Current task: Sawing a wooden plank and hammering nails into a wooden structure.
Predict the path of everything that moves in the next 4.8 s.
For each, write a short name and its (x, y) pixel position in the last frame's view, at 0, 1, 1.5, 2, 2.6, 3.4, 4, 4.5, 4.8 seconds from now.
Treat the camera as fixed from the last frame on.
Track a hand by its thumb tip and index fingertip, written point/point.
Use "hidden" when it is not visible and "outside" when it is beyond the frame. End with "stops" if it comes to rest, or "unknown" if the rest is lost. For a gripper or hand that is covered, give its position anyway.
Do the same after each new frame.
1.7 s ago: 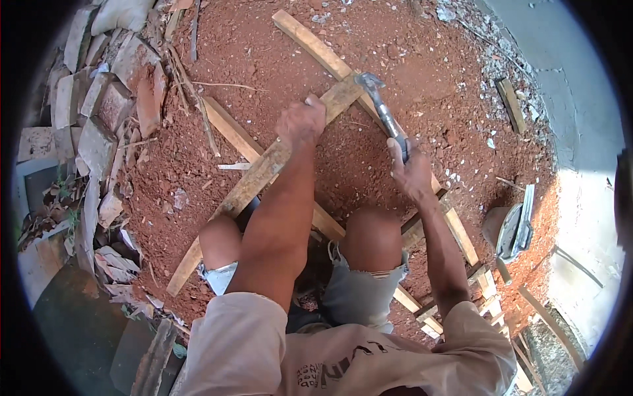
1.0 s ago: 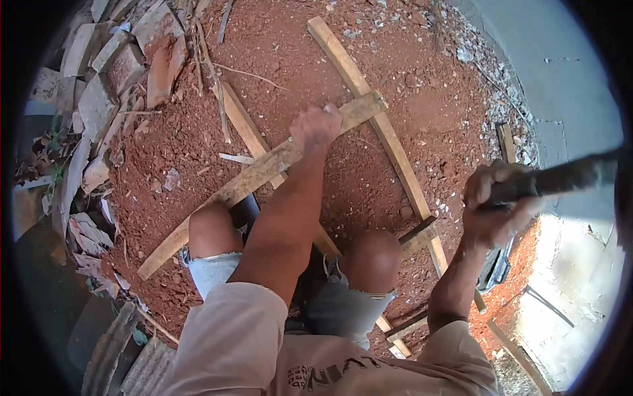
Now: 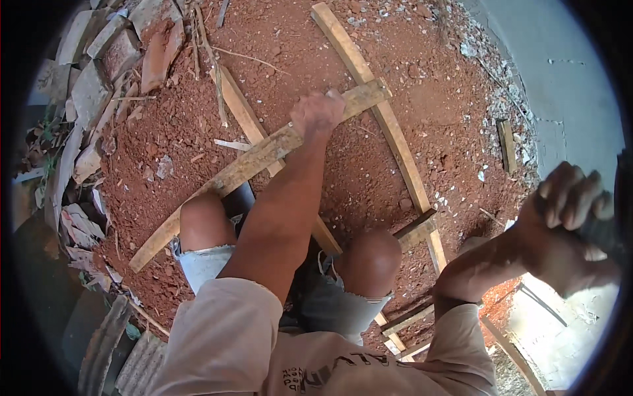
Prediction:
claw hammer: (605, 236) (604, 197) (601, 182) (594, 145) (610, 198) (393, 131) (389, 149) (363, 202) (363, 202)
long weathered wooden plank: (253, 161) (254, 160) (256, 158) (257, 158) (257, 158) (261, 158) (263, 157) (347, 110) (267, 129)
left hand: (330, 92)/(317, 105) (330, 93)/(319, 104) (331, 91)/(320, 104) (332, 92)/(320, 103) (329, 92)/(318, 103) (331, 85)/(319, 96) (331, 93)/(315, 101) (331, 85)/(312, 83) (323, 69)/(306, 64)
right hand: (584, 251)/(557, 204) (598, 188)/(570, 175) (593, 198)/(565, 171) (571, 163)/(537, 153) unknown

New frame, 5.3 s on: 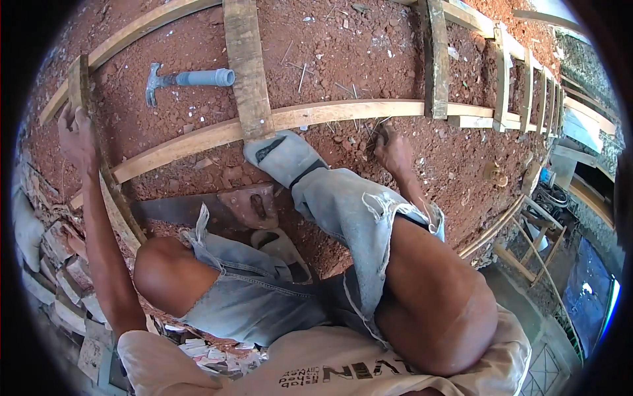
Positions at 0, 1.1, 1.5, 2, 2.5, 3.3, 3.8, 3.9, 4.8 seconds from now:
claw hammer: (188, 78) (188, 78) (168, 28) (90, 45) (84, 42) (115, 47) (123, 80) (149, 100) hidden
long weathered wooden plank: (102, 173) (42, 209) (42, 209) (42, 209) (42, 209) (59, 227) (73, 251) (80, 266) (109, 254)
metal nail: hidden hidden (52, 106) (70, 66) (73, 64) (70, 70) stops
right hand: (383, 137)/(385, 133) (197, 74)/(198, 59) (173, 68)/(186, 68) (92, 54)/(123, 50) (79, 61)/(111, 55) (115, 59)/(142, 66) (123, 95)/(150, 111) (155, 110)/(183, 124) unknown

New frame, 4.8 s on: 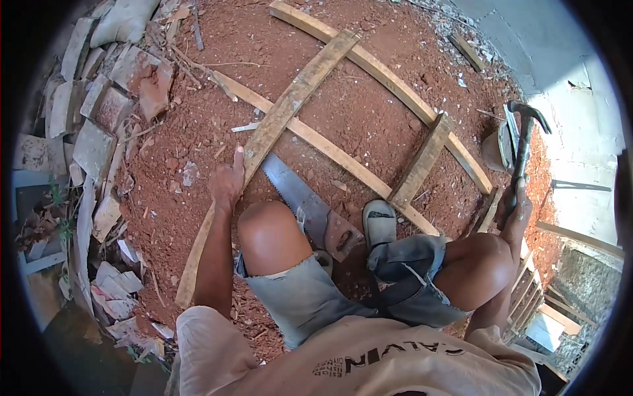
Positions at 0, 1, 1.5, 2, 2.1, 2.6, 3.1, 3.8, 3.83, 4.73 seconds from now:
claw hammer: (523, 153) (470, 112) (397, 66) (372, 62) (383, 42) (426, 15) (429, 21) (522, 65) (481, 62) (506, 6)
long weathered wooden plank: (259, 147) (320, 107) (302, 77) (300, 69) (300, 72) (296, 78) (297, 81) (295, 81) stops
left hand: (242, 150)/(230, 169) (311, 86)/(296, 73) (314, 54)/(300, 71) (315, 52)/(304, 73) (315, 52)/(304, 72) (314, 54)/(303, 74) stops
right hand: (524, 178)/(509, 197) (481, 131)/(462, 154) (407, 82)/(405, 103) (381, 73)/(388, 89) (401, 60)/(400, 79) (439, 44)/(427, 62) (444, 51)/(435, 70) (462, 42)/(436, 45) (444, 51)/(421, 56) (510, 9)/(488, 10)

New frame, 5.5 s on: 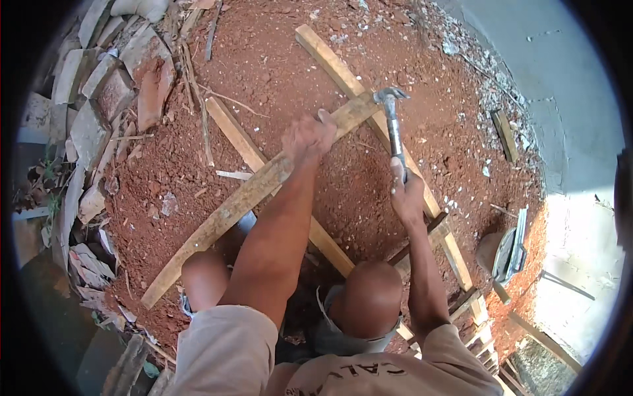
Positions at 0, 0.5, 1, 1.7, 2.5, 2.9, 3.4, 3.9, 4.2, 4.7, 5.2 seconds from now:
claw hammer: (394, 134) (411, 124) (409, 132) (595, 138) (390, 136) (388, 199) (375, 228) stops
long weathered wooden plank: (257, 188) (256, 187) (255, 187) (256, 185) (251, 189) (246, 176) (255, 136) (234, 116) (222, 204) stops
metal nail: hidden hidden hidden hidden hidden hidden hidden hidden hidden (387, 323) (317, 292)
left hand: (323, 108)/(304, 119) (320, 110)/(306, 123) (316, 105)/(304, 117) (318, 115)/(307, 127) (318, 113)/(309, 124) (318, 108)/(306, 115) (313, 109)/(294, 106) (304, 99)/(300, 86) (359, 237)/(356, 226) (352, 283)/(350, 273) (313, 301)/(310, 296)
right hand: (399, 159)/(401, 176) (413, 145)/(410, 167) (418, 144)/(413, 161) (590, 158)/(559, 169) (406, 169)/(408, 175) (389, 225)/(384, 245) (420, 308)/(412, 312) (377, 326)/(377, 327) (376, 329)/(379, 329) (382, 326)/(383, 326) (321, 293)/(319, 288)

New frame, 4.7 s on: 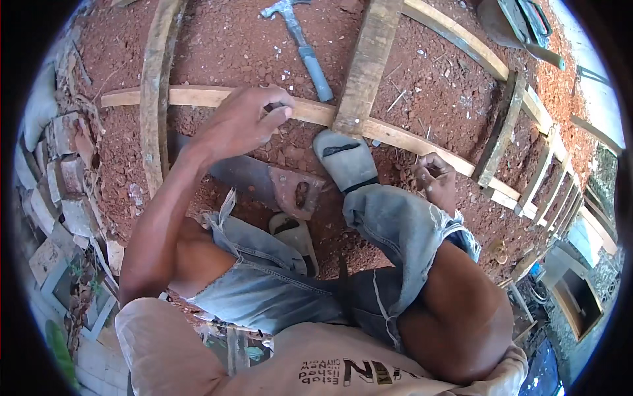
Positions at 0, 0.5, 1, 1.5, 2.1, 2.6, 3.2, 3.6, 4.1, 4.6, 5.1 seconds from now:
claw hammer: (305, 49) (305, 49) (301, 42) (292, 49) (153, 100) (127, 67) (202, 80) (129, 85) (207, 76) (142, 27) (190, 100)
long weathered wooden plank: (153, 104) (153, 104) (153, 104) (153, 104) (153, 104) (153, 104) (153, 104) (153, 104) (147, 184) (154, 175) (155, 155)
metal nail: (419, 158) (241, 153) (128, 136) (144, 104) (145, 98) (146, 98) (145, 99) (147, 96) (146, 106) stops
left hand: (290, 114)/(290, 108) (239, 170)/(242, 167) (136, 141)/(144, 148) (148, 106)/(149, 107) (152, 102)/(149, 99) (153, 103)/(151, 100) (152, 105)/(148, 100) (151, 100)/(153, 99) (136, 129)/(138, 126) (148, 137)/(161, 146) (152, 136)/(164, 145)
right hand: (416, 166)/(417, 165) (244, 153)/(245, 149) (297, 63)/(306, 44) (293, 60)/(293, 63) (176, 122)/(202, 107) (153, 110)/(187, 102) (225, 101)/(258, 110) (168, 125)/(197, 116) (229, 96)/(261, 94) (144, 45)/(183, 31) (190, 136)/(209, 127)

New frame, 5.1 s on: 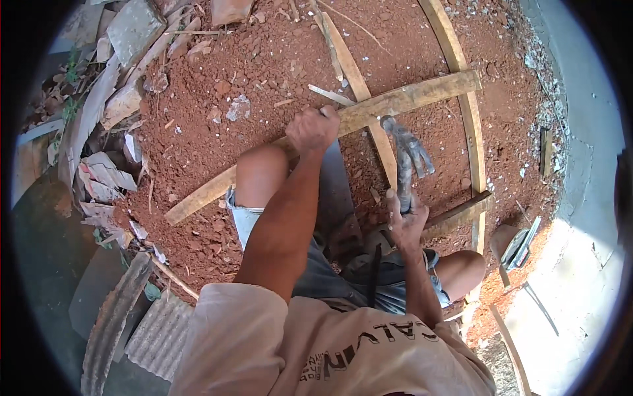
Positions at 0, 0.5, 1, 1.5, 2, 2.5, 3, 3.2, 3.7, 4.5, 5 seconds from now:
claw hammer: (405, 170) (518, 226) (533, 244) (555, 260) (583, 291) (581, 326) hidden (395, 166) (395, 170) hidden hidden
long weathered wooden plank: (316, 129) (310, 133) (311, 131) (308, 130) (305, 135) (302, 136) stops
left hand: (325, 109)/(312, 116) (327, 109)/(316, 117) (326, 107)/(317, 117) (327, 107)/(320, 117) (327, 104)/(322, 115) (325, 106)/(324, 116) (326, 104)/(326, 115) (325, 101)/(323, 110) stops
right hand: (389, 190)/(393, 192) (441, 197)/(439, 214) (455, 210)/(449, 225) (471, 205)/(468, 227) (492, 211)/(483, 224) (527, 224)/(503, 237) (527, 210)/(511, 232) (396, 178)/(397, 185) (398, 176)/(399, 181) (552, 196)/(537, 214) (552, 175)/(538, 203)

